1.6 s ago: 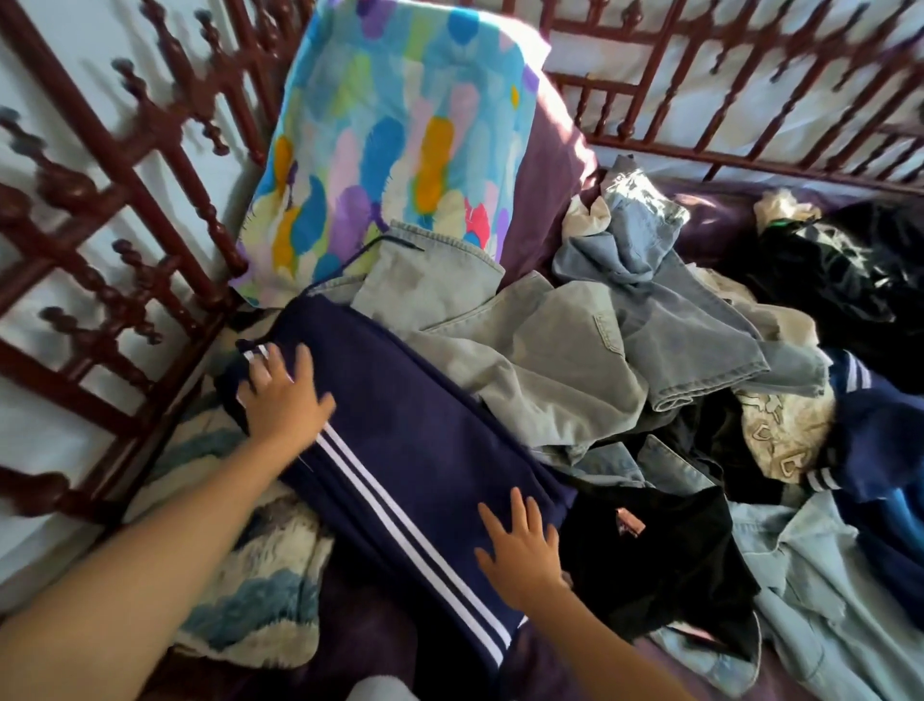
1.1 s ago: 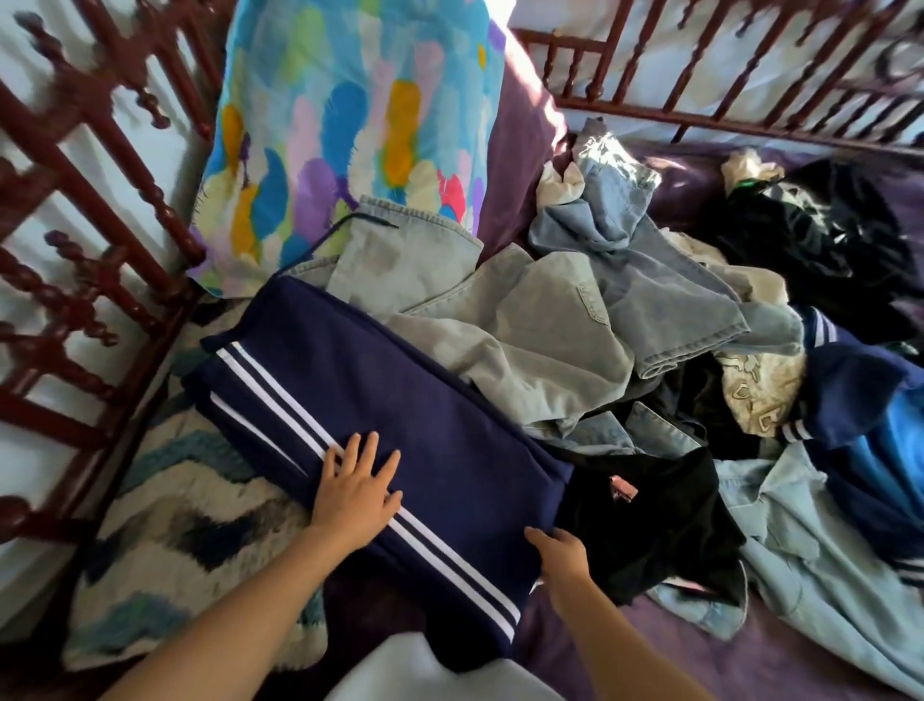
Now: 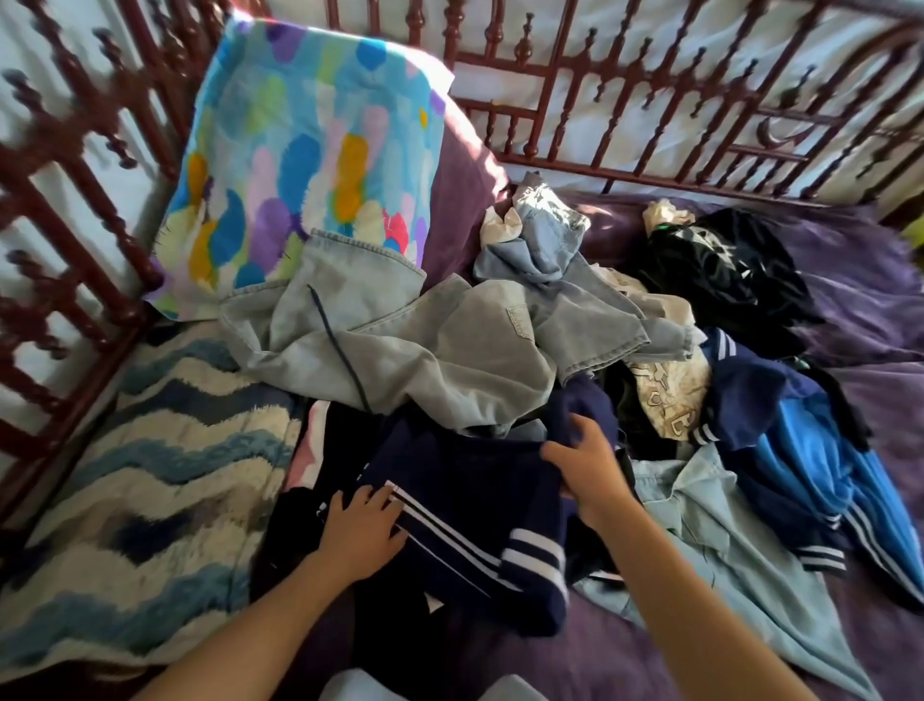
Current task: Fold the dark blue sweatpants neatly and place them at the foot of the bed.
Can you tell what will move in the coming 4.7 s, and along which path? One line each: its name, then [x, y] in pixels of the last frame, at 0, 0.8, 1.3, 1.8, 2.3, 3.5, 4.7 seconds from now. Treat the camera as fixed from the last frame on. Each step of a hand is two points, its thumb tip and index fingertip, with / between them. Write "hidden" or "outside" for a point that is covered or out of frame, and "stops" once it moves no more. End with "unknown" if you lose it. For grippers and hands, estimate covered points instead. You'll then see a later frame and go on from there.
dark blue sweatpants with white stripes: [469, 506] [456, 484] [455, 473] [651, 505] outside outside outside
left hand: [404, 524]/[399, 492] [425, 590]/[440, 538] [395, 621]/[410, 534] [554, 452]/[561, 437] outside outside outside
right hand: [537, 447]/[550, 413] [454, 677]/[462, 590] [506, 611]/[497, 558] [672, 565]/[677, 499] outside outside outside

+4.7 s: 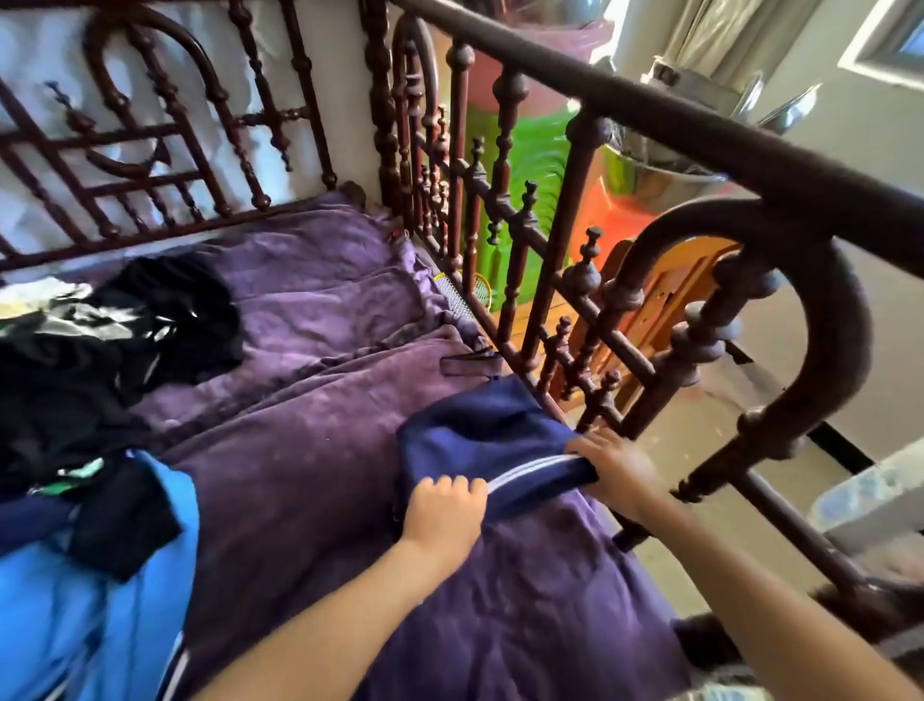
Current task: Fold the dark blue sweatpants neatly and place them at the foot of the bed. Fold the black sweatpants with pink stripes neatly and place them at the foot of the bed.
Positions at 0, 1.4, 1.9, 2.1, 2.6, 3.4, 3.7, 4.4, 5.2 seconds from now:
dark blue sweatpants with white stripes: [488, 451] [525, 641] hidden hidden hidden hidden hidden hidden hidden
black sweatpants with pink stripes: [282, 408] [282, 408] [282, 408] [282, 408] [282, 408] [282, 408] [282, 408] [282, 408] outside
left hand: [461, 571]/[457, 525] outside unknown
right hand: [574, 474]/[564, 446] [264, 679]/[264, 637] outside outside outside unknown

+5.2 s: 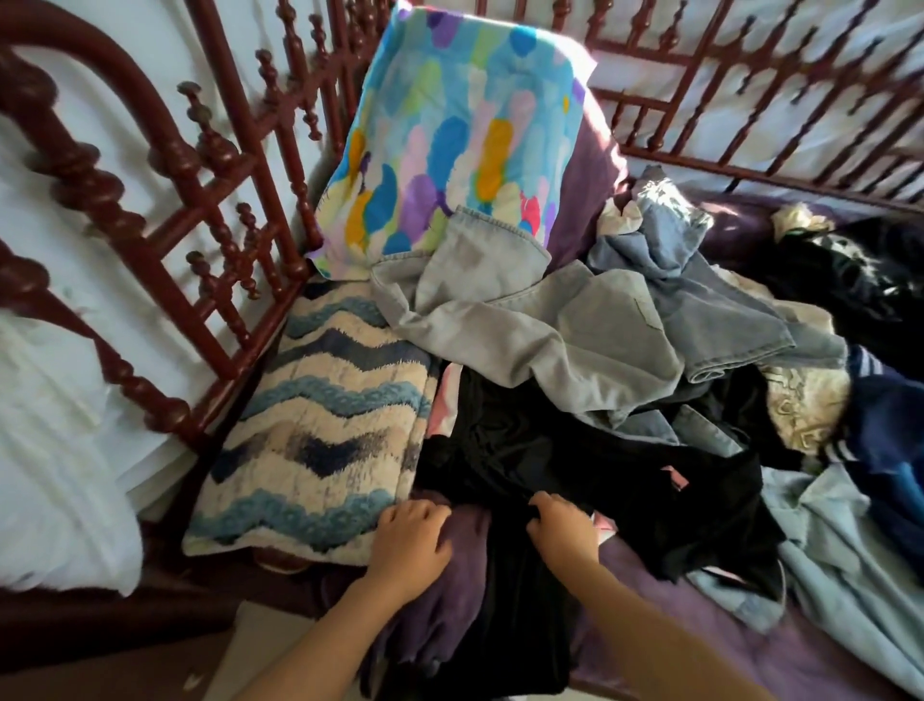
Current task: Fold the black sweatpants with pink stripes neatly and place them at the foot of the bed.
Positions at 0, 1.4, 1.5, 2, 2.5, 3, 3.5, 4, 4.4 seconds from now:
black sweatpants with pink stripes: [527, 477] [884, 399] [825, 424] [614, 361] [467, 412] [470, 403] [480, 410] [514, 413] [525, 369]
left hand: [452, 527]/[454, 492] [808, 384]/[826, 281] [750, 426]/[756, 343] [450, 284]/[433, 251] [442, 459]/[416, 427] [556, 478]/[553, 450] [649, 482]/[657, 454] [699, 478]/[689, 468] [728, 377]/[759, 378]
right hand: [537, 514]/[531, 495] outside outside [723, 108]/[701, 81] [601, 483]/[602, 457] [704, 577]/[711, 552] [760, 554]/[745, 510] [765, 573]/[748, 532] [733, 435]/[731, 384]

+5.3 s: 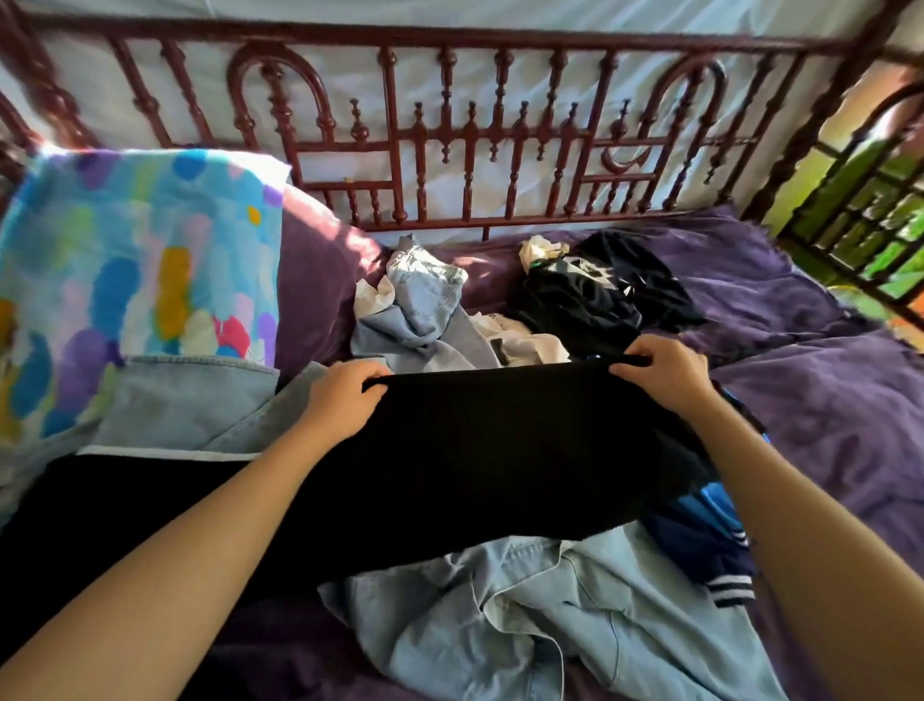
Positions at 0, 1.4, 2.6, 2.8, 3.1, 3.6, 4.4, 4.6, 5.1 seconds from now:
black sweatpants with pink stripes: [346, 499] [178, 606] [232, 609] [265, 604] [259, 609] [253, 609] [246, 613] [246, 613] [234, 599]
left hand: [382, 382]/[388, 368] outside outside outside outside outside outside/[306, 675] [234, 611]/[239, 584] [140, 488]/[149, 449]
right hand: [615, 365]/[625, 361] outside outside outside/[624, 663] [630, 677]/[638, 621] [638, 694]/outside [538, 605]/[553, 571] [447, 540]/[457, 507] [350, 483]/[353, 438]

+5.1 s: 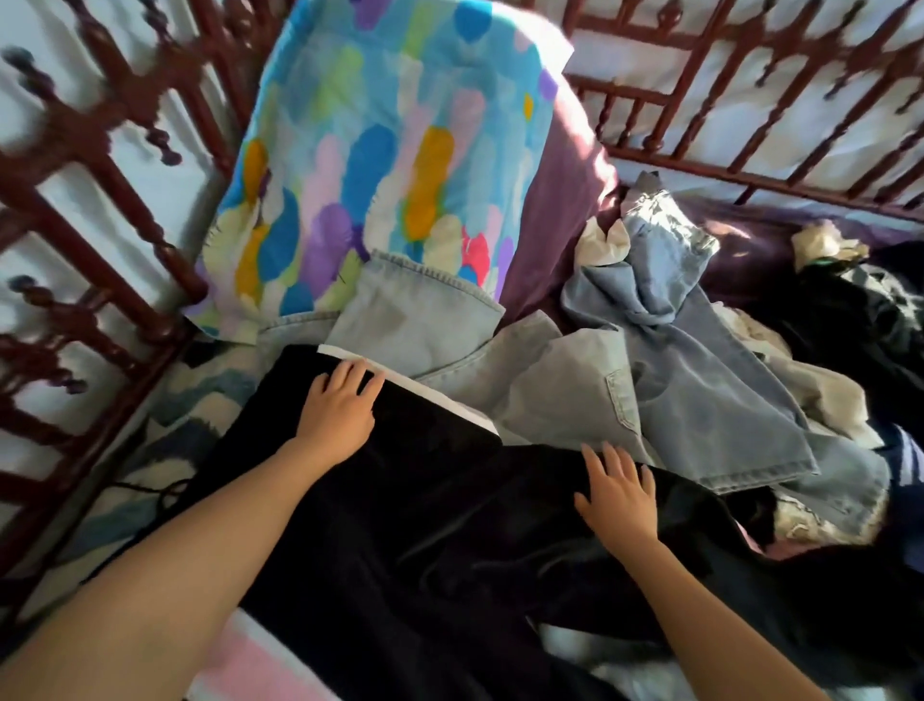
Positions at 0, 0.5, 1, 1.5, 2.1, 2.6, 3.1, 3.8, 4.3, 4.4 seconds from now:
black sweatpants with pink stripes: [419, 542] [417, 578] [433, 666] [472, 691] [456, 681] [465, 672] outside outside outside outside
left hand: [368, 406]/[379, 365] [299, 476]/[316, 456] outside/[139, 673] outside/[216, 689] outside outside outside outside outside outside
right hand: [575, 484]/[587, 433] [604, 612]/[602, 567] outside outside outside outside outside outside outside outside

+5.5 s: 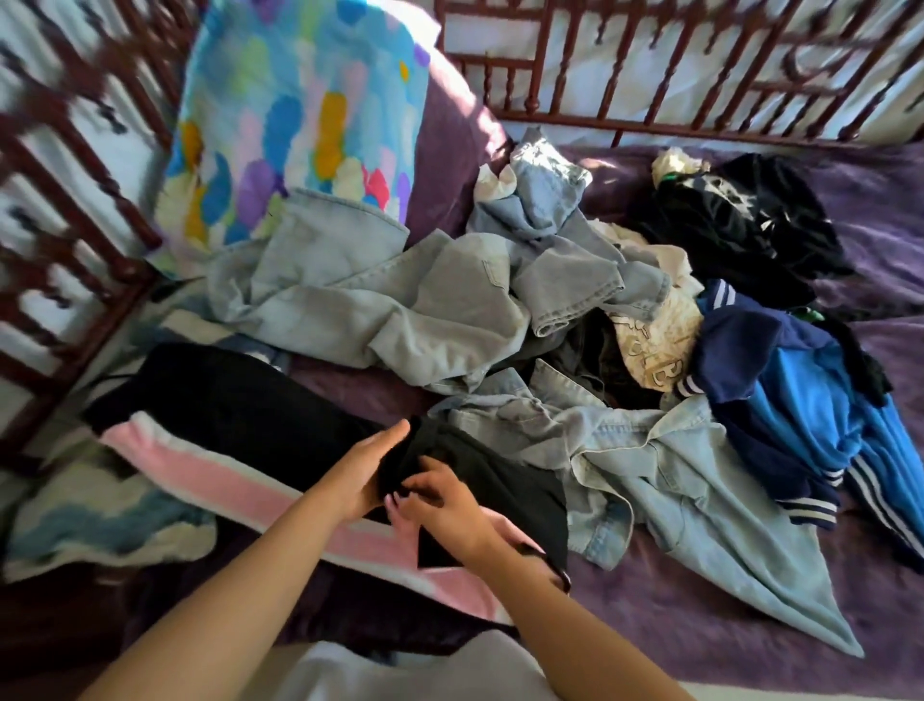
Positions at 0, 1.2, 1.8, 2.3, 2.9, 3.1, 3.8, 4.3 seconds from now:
black sweatpants with pink stripes: [339, 470] [276, 454] [285, 454] [281, 436] [298, 435] [298, 433] [303, 418] [486, 490]
left hand: [406, 426]/[428, 442] [168, 395]/[146, 357] [264, 475]/[270, 433] [260, 483]/[259, 452] [264, 503]/[274, 440] [242, 432]/[274, 385] [232, 454]/[259, 453] [392, 471]/[409, 451]
right hand: [401, 499]/[401, 492] [372, 546]/[398, 501] [450, 505]/[448, 498] [324, 402]/[338, 369] [302, 520]/[318, 476] [296, 530]/[324, 467] [336, 538]/[338, 491] [556, 537]/[561, 492]

